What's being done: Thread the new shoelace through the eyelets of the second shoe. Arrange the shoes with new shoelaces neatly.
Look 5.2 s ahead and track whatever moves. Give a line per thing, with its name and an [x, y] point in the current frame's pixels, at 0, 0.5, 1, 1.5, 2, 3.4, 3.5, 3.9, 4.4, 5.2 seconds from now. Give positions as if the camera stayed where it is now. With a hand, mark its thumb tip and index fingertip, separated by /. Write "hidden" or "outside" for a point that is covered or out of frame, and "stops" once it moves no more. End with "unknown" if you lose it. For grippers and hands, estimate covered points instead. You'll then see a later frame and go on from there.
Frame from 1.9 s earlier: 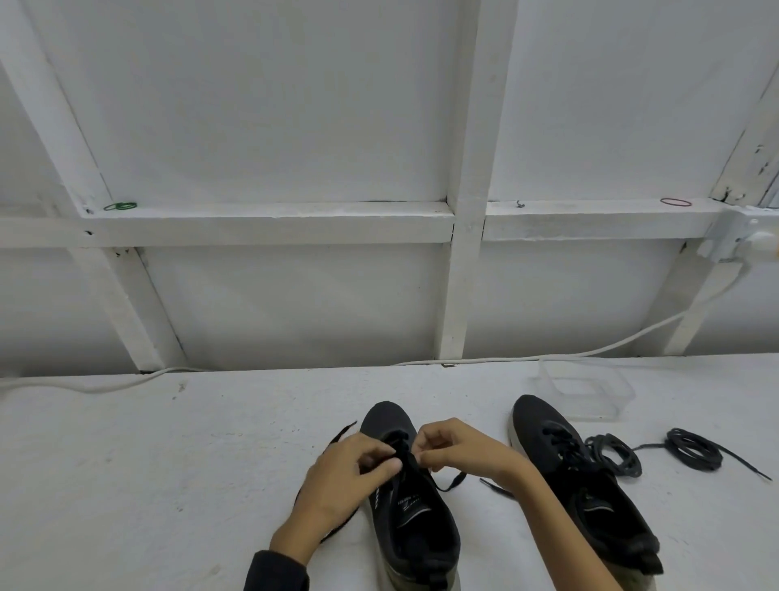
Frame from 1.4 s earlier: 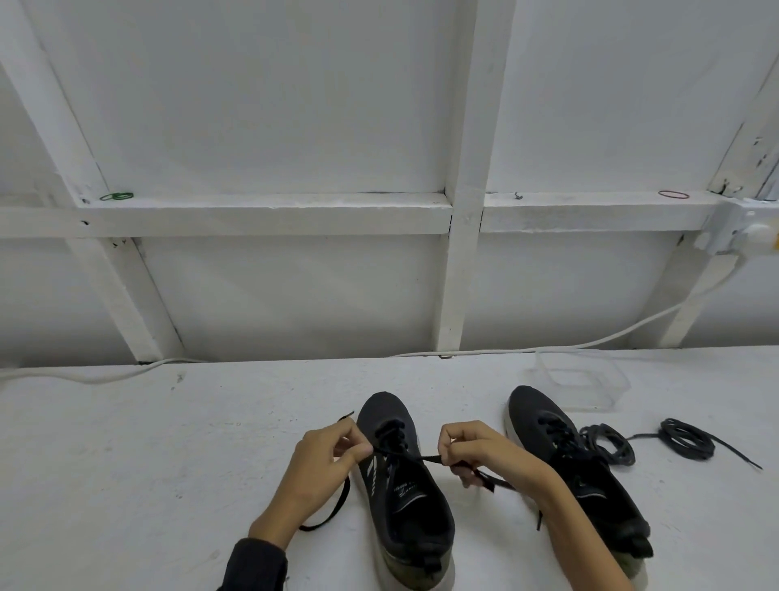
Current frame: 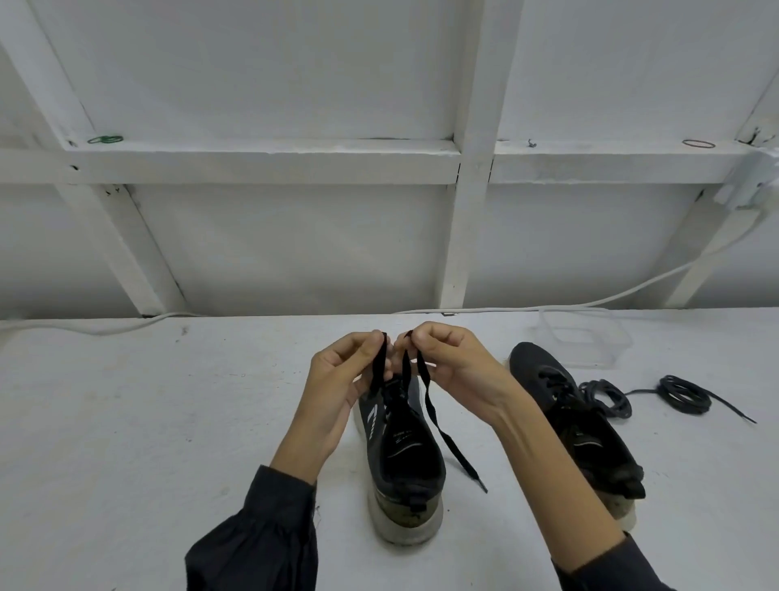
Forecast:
flat black shoelace: [396, 372] [396, 364] [401, 364] [403, 379] [403, 371] [400, 400] stops
left hand: [381, 339]/[395, 344] [383, 346]/[394, 323] [392, 363]/[394, 349] [395, 379]/[397, 365] [406, 379]/[401, 347] [344, 459]/[351, 435] [349, 435]/[351, 395] [385, 404]/[370, 382] [391, 402]/[372, 377] [387, 454]/[381, 390]
right hand: [408, 332]/[401, 347] [405, 359]/[392, 342] [400, 372]/[396, 349] [401, 364]/[404, 368] [408, 351]/[398, 374] [447, 452]/[434, 436] [450, 427]/[430, 399] [406, 386]/[404, 376] [437, 389]/[438, 362] [547, 428]/[553, 385]

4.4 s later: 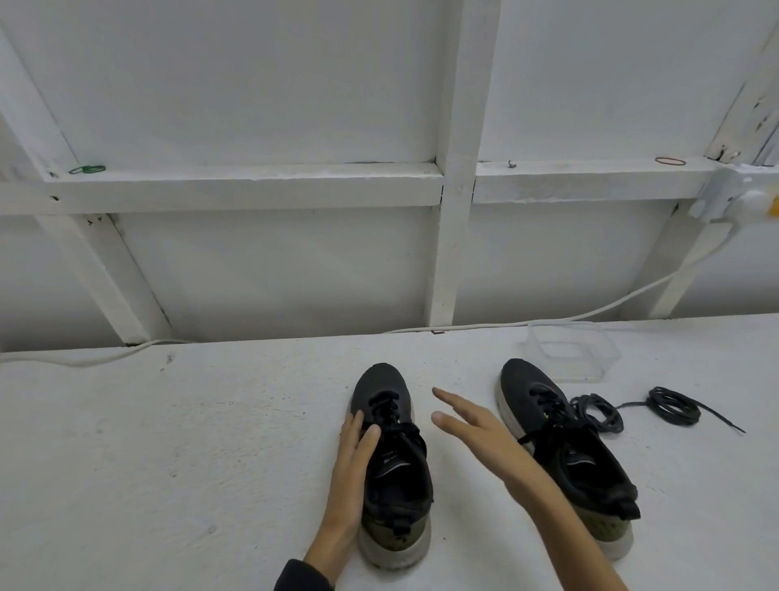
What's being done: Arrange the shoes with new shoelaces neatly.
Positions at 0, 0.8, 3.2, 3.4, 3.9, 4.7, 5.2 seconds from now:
black sneaker with olive heel: [392, 465] [392, 465] [393, 446] [388, 422] [373, 388] stops
black sneaker with olive heel: [568, 455] [567, 456] [458, 438] [449, 416] [431, 383] stops
left hand: [381, 427]/[362, 402] [379, 481]/[371, 414] [437, 507]/[381, 419] [423, 479]/[370, 397] [400, 434]/[365, 365] [415, 406]/[396, 357] [528, 364]/[525, 326]
right hand: [428, 412]/[428, 383] [540, 448]/[544, 402] [443, 477]/[457, 415] [439, 471]/[452, 409] [427, 425]/[433, 369] [448, 426]/[475, 363] [582, 347]/[597, 316]

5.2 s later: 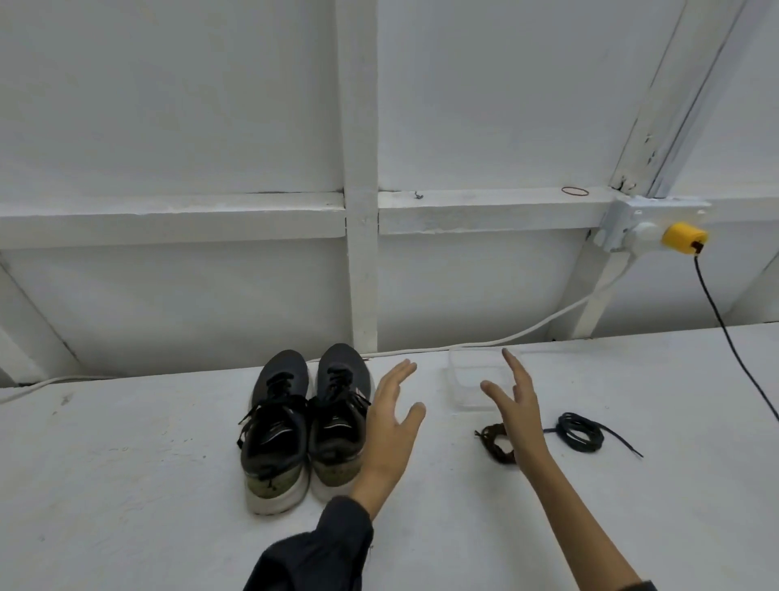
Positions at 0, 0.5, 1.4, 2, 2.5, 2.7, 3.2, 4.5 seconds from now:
clear plastic container: [486, 379] [486, 380] [412, 366] stops
tightly coiled dark shoelace: [498, 444] [498, 444] [498, 444] [489, 445] [400, 432] stops
coiled dark shoelace with long tail: [579, 433] [579, 433] [579, 433] [540, 431] [450, 423] [459, 424] [462, 427] [455, 430]
left hand: [422, 404]/[420, 364] [477, 391]/[452, 361] [444, 393]/[428, 362] [507, 463]/[507, 448] [417, 441]/[416, 434] [418, 442]/[415, 432] [418, 446]/[413, 434] [396, 473]/[419, 429]
right hand: [482, 381]/[500, 348] [492, 381]/[505, 354] [470, 382]/[472, 355] [525, 428]/[519, 423] [438, 437]/[427, 425] [438, 428]/[438, 395] [435, 446]/[444, 426] [431, 427]/[442, 384]

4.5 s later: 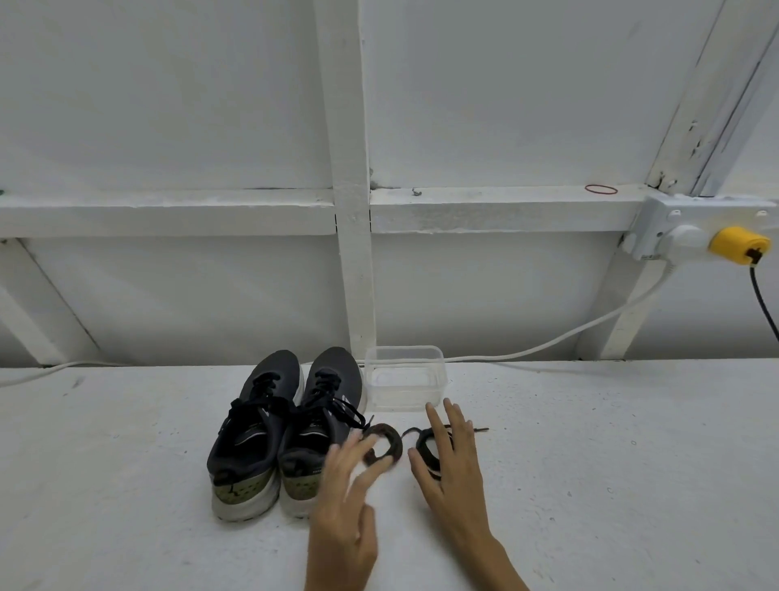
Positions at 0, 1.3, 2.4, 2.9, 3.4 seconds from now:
black sneaker with olive heel: [253, 435] [236, 425] [230, 425] stops
left hand: [358, 493]/[387, 447] [260, 470]/[205, 433] [309, 469]/[265, 435] [386, 490]/[388, 447] [413, 502]/[385, 466]
right hand: [412, 446]/[429, 399] [273, 498]/[297, 449] [414, 400]/[418, 385] [418, 395]/[436, 364] [426, 453]/[431, 409]

